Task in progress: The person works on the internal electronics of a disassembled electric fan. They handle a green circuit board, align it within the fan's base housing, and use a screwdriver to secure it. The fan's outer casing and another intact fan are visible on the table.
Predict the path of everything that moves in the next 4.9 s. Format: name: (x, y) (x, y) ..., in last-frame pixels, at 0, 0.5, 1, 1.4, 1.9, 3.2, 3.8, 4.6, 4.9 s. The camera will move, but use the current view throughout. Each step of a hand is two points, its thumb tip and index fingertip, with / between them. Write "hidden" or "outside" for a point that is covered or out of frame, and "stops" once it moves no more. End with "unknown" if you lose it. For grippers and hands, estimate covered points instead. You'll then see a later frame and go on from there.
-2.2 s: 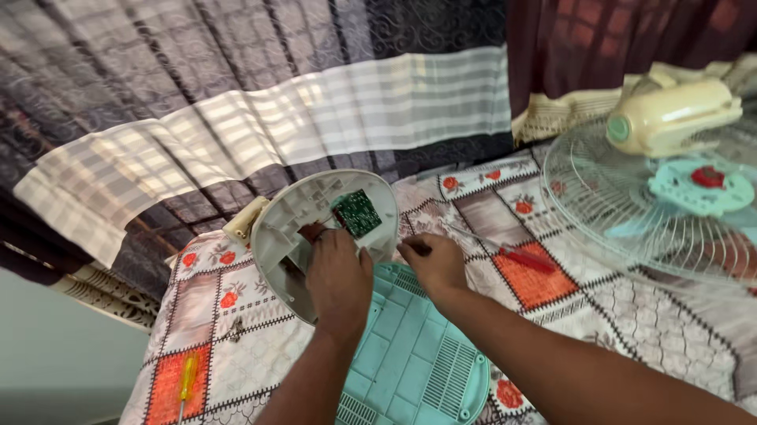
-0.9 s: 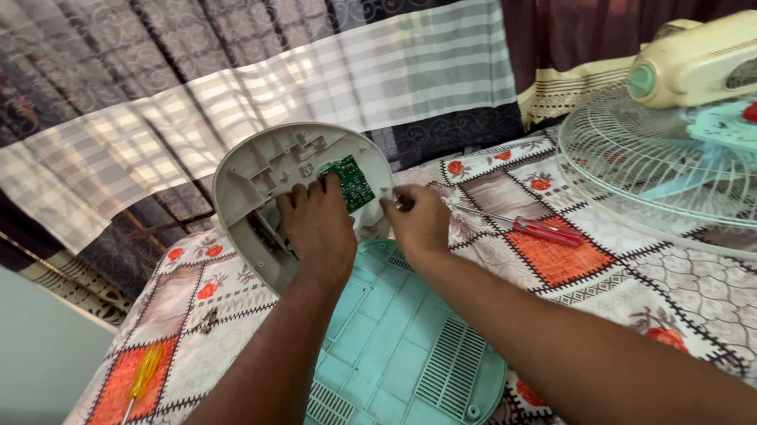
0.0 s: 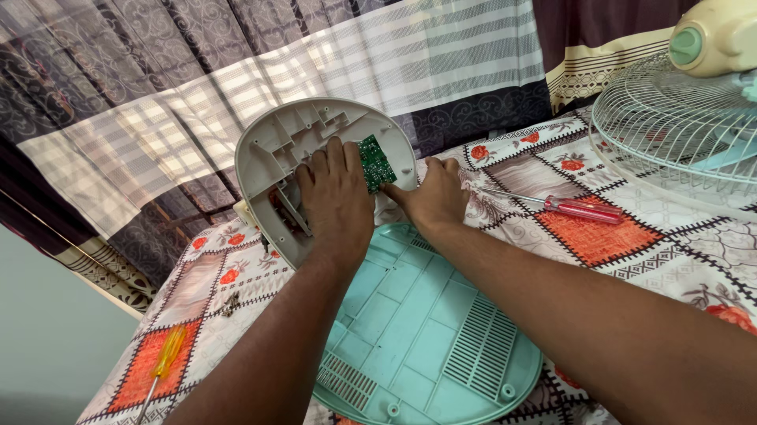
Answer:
left hand: (363, 196)/(347, 156) (363, 191)/(353, 153) (376, 203)/(354, 151) (374, 202)/(354, 130) (373, 198)/(357, 128) (372, 207)/(358, 129) (366, 201)/(358, 131) (361, 180)/(355, 134) (360, 182)/(356, 135)
right hand: (380, 191)/(427, 165) (383, 200)/(416, 167) (380, 193)/(416, 173) (378, 196)/(419, 171) (410, 175)/(419, 168) (386, 191)/(397, 180) (380, 191)/(386, 187) (376, 197)/(385, 199) (376, 195)/(383, 202)

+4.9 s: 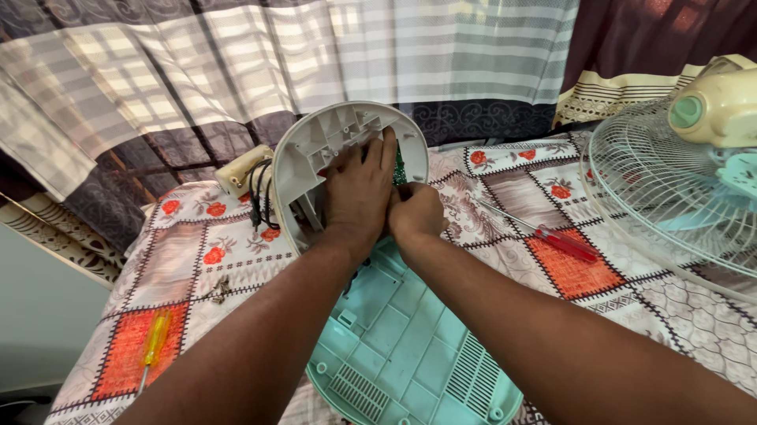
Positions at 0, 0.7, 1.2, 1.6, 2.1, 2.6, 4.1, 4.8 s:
left hand: (380, 176)/(385, 128) (378, 177)/(384, 131) (378, 212)/(383, 129) (372, 208)/(382, 129) (365, 196)/(379, 130) (367, 193)/(377, 129) (362, 197)/(376, 128) (375, 203)/(377, 127)
right hand: (391, 188)/(394, 195) (389, 193)/(397, 195) (387, 196)/(385, 200) (392, 193)/(381, 194) (391, 205)/(389, 211) (387, 191)/(394, 194) (391, 193)/(398, 191) (386, 189)/(393, 195)

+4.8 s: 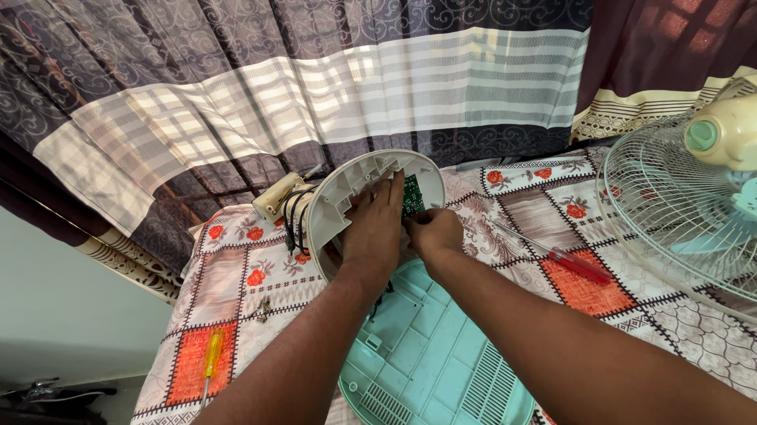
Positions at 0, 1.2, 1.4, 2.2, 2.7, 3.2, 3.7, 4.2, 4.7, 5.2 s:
red-handled screwdriver: (552, 254) (573, 250) (581, 243) (482, 265) (455, 256) (453, 252) stops
cream fan base housing: (370, 215) (378, 224) (381, 224) (373, 231) stops
left hand: (394, 237)/(395, 171) (411, 233)/(407, 182) (434, 238)/(423, 203) (435, 235)/(433, 226) (424, 228)/(418, 222) stops
right hand: (405, 221)/(411, 225) (562, 261)/(575, 249) (562, 250)/(575, 243) (475, 276)/(482, 283) (452, 273)/(472, 271) (446, 266)/(466, 268) (447, 267)/(467, 255) (446, 254)/(462, 259) (462, 244)/(457, 259) (450, 279)/(460, 237)

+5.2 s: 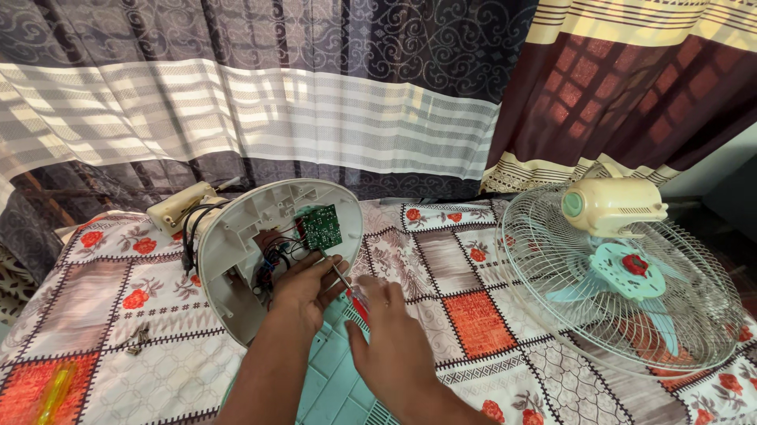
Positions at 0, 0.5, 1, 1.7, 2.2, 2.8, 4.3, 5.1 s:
right hand: (346, 318)/(362, 277) (341, 312)/(354, 299) (361, 295)/(351, 301) (361, 323)/(360, 292) (352, 319)/(360, 300) (362, 301)/(352, 314) (350, 296)/(354, 301) (364, 295)/(365, 304)

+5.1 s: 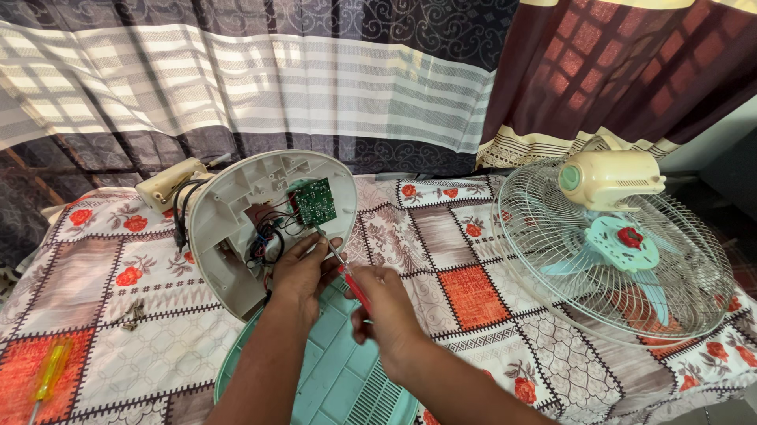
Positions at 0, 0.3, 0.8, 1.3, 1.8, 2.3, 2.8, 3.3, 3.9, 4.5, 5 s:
red-handled screwdriver: (344, 270) (345, 269) (344, 264) (347, 264) (345, 265) (344, 267) (343, 266) (344, 268) (332, 260) (333, 259) (341, 268)
left hand: (323, 240)/(323, 234) (324, 239)/(323, 233) (324, 237)/(327, 235) (325, 238)/(329, 235) (325, 238)/(327, 235) (322, 243)/(331, 239) (323, 242)/(332, 240) (324, 241)/(336, 249) stops
right hand: (357, 269)/(359, 278) (344, 289)/(362, 275) (348, 266)/(352, 283) (363, 266)/(352, 277) (346, 289)/(362, 257) (346, 286)/(359, 273) (353, 273)/(353, 284) (356, 265)/(352, 280) (334, 274)/(341, 261) (329, 263)/(330, 263) (347, 256)/(340, 263)

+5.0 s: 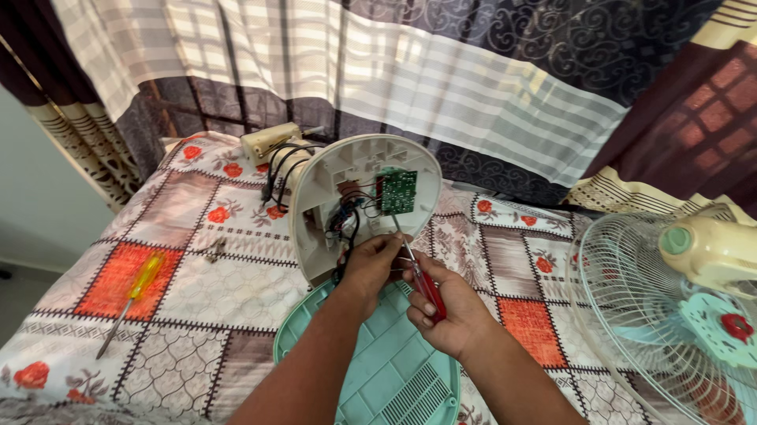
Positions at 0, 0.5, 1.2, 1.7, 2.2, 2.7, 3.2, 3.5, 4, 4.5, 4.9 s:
left hand: (397, 238)/(408, 244) (399, 238)/(407, 244) (400, 236)/(409, 241) (405, 234)/(408, 229) (409, 237)/(399, 220) (408, 240)/(399, 219) (401, 235)/(410, 234) (403, 238)/(411, 236) (406, 237)/(411, 241) stops
right hand: (424, 256)/(414, 260) (426, 263)/(422, 259) (421, 301)/(435, 280) (427, 292)/(426, 283) (438, 285)/(428, 286) (434, 288)/(429, 288) (414, 272)/(429, 259) (418, 273)/(429, 258) (421, 271)/(428, 266) (424, 267)/(420, 270) (430, 265)/(425, 269)

